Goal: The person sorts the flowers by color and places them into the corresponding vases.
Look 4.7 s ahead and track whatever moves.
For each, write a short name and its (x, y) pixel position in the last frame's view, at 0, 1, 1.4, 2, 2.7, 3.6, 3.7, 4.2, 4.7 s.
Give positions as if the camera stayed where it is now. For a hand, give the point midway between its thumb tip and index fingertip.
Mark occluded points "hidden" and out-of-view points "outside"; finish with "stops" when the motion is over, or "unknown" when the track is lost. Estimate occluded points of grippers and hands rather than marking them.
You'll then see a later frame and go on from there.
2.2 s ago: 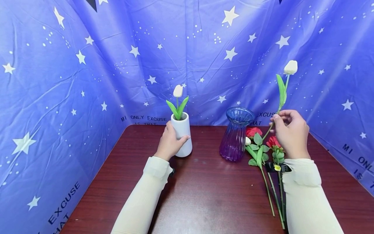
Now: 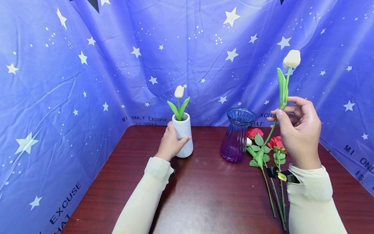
white tulip: (283, 103) (274, 97) (266, 101) (252, 103) (243, 102) (222, 90) (221, 88) (212, 89) (203, 95)
right hand: (287, 104) (279, 100) (274, 102) (258, 106) (247, 104) (228, 92) (227, 91) (218, 91) (209, 97)

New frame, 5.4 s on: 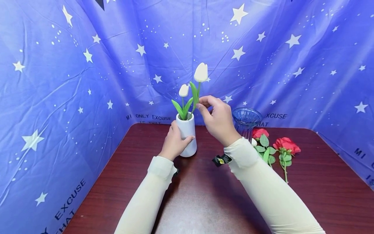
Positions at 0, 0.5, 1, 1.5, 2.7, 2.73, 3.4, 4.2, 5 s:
white tulip: (196, 101) (186, 107) (180, 110) (177, 109) (175, 111) (175, 111) (175, 112) stops
right hand: (202, 103) (193, 108) (187, 111) (185, 113) (186, 117) (186, 117) (185, 116) (186, 115) (193, 116)

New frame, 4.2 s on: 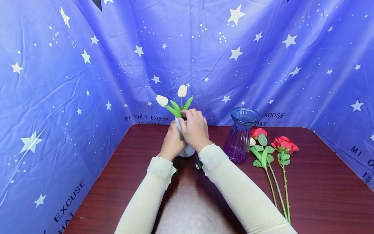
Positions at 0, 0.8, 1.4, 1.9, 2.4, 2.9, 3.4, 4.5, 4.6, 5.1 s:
right hand: (185, 115) (191, 116) (206, 127) (226, 129) (243, 132) (259, 129) (264, 137) (268, 159) stops

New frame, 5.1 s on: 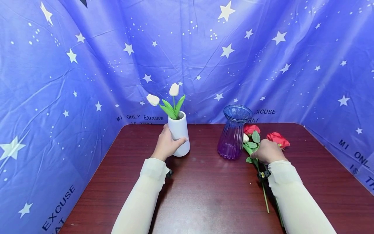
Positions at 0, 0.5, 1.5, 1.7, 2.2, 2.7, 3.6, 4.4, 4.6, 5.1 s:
white tulip: (255, 158) (256, 157) (257, 153) (257, 152) (259, 147) (259, 142) (262, 133) (267, 130) (269, 128) (272, 125)
right hand: (261, 158) (261, 158) (262, 155) (262, 153) (263, 143) (264, 141) (267, 133) (270, 124) (271, 122) (274, 120)

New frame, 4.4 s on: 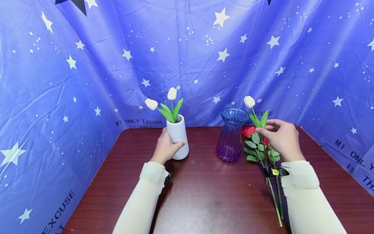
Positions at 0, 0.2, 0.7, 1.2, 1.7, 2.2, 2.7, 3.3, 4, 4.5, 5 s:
white tulip: (261, 129) (263, 127) (266, 124) (263, 123) (260, 122) (257, 119) (251, 115) (244, 110) (239, 103) (232, 99) (228, 97)
right hand: (266, 125) (267, 123) (270, 121) (268, 120) (265, 118) (263, 115) (259, 112) (255, 107) (251, 100) (245, 94) (240, 92)

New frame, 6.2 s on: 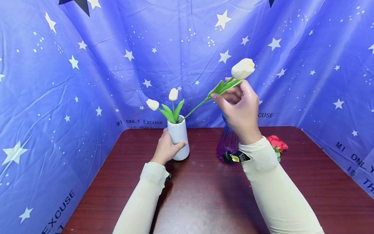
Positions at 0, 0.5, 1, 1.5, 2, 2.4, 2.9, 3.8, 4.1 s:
white tulip: (213, 95) (207, 97) (201, 100) (194, 101) (189, 104) (187, 107) (184, 112) (179, 116) (180, 116)
right hand: (223, 87) (217, 92) (210, 95) (202, 97) (195, 100) (193, 105) (190, 110) (185, 117) (186, 115)

